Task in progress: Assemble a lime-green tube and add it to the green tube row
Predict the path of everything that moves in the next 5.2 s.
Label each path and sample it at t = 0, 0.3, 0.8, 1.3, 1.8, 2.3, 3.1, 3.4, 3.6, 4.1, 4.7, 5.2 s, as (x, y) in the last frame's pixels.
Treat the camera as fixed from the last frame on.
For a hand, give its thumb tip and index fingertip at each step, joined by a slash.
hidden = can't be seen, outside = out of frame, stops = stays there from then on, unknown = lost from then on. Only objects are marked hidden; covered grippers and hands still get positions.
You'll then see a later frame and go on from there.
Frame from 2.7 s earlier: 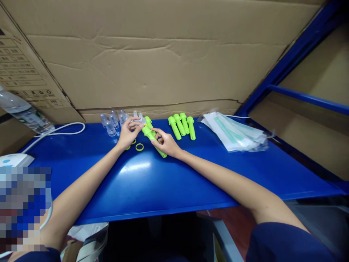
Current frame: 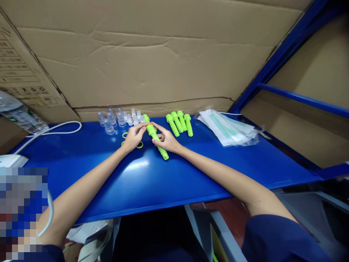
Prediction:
left hand: (147, 127)/(152, 125) (151, 129)/(153, 122) (154, 130)/(154, 124) (152, 128)/(151, 124) (157, 133)/(156, 122) (155, 131)/(153, 120) (152, 131)/(152, 126) (151, 131)/(152, 126) (151, 131)/(152, 126) (152, 129)/(150, 123) (157, 133)/(150, 126) (157, 134)/(152, 128)
right hand: (151, 141)/(150, 122) (152, 140)/(150, 120) (151, 140)/(154, 127) (151, 140)/(154, 125) (151, 135)/(155, 120) (152, 134)/(153, 118) (149, 140)/(152, 123) (149, 140)/(152, 124) (149, 140)/(153, 124) (148, 139)/(154, 121) (150, 142)/(158, 127) (152, 140)/(160, 129)

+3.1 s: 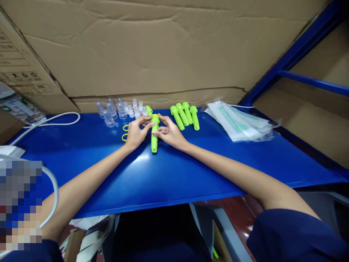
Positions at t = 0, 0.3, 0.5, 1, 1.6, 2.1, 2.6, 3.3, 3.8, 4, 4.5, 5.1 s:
lime-green tube: (155, 134) (155, 134) (155, 134) (155, 132) (160, 135) (163, 136) stops
yellow rubber ring: (155, 116) (155, 117) (155, 117) (155, 115) (156, 119) (157, 121) stops
left hand: (155, 123)/(154, 118) (154, 123)/(154, 119) (154, 124)/(154, 118) (155, 122)/(153, 115) (160, 125)/(152, 118) (160, 127)/(155, 120) (159, 127)/(156, 127) (161, 126)/(155, 121) (162, 127)/(155, 123) (161, 127)/(155, 125) (160, 127)/(157, 120) (160, 127)/(158, 122)
right hand: (151, 133)/(154, 114) (151, 133)/(155, 116) (151, 133)/(155, 116) (150, 132)/(156, 113) (152, 136)/(161, 120) (154, 133)/(163, 121) (155, 133)/(163, 121) (155, 133)/(162, 120) (156, 134)/(162, 120) (157, 135)/(163, 123) (156, 133)/(162, 120) (155, 134)/(162, 120)

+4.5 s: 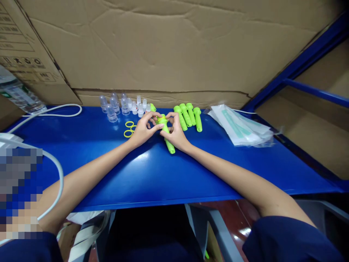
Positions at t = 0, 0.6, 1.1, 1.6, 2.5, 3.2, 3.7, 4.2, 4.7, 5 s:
left hand: (164, 126)/(161, 118) (164, 126)/(162, 120) (165, 125)/(163, 119) (165, 125)/(163, 120) (164, 125)/(162, 120) (159, 121)/(157, 117) (160, 121)/(158, 121) (160, 121)/(158, 119) (162, 121)/(162, 119) (159, 120)/(157, 118)

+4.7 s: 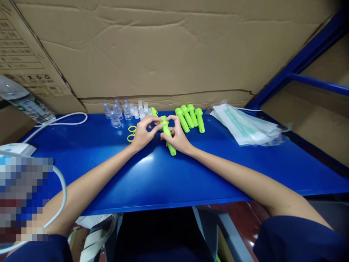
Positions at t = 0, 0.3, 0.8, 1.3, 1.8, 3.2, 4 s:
lime-green tube: (168, 136) (167, 135) (165, 134) (165, 136) (165, 137) (177, 119) (171, 128)
left hand: (163, 125)/(163, 122) (160, 124)/(158, 121) (160, 121)/(157, 121) (161, 121)/(159, 121) (162, 123)/(160, 123) (161, 132)/(165, 124) (161, 132)/(165, 125)
right hand: (159, 135)/(166, 122) (159, 132)/(168, 122) (155, 136)/(163, 121) (156, 134)/(161, 124) (157, 134)/(162, 125) (171, 119)/(173, 109) (168, 123)/(166, 113)

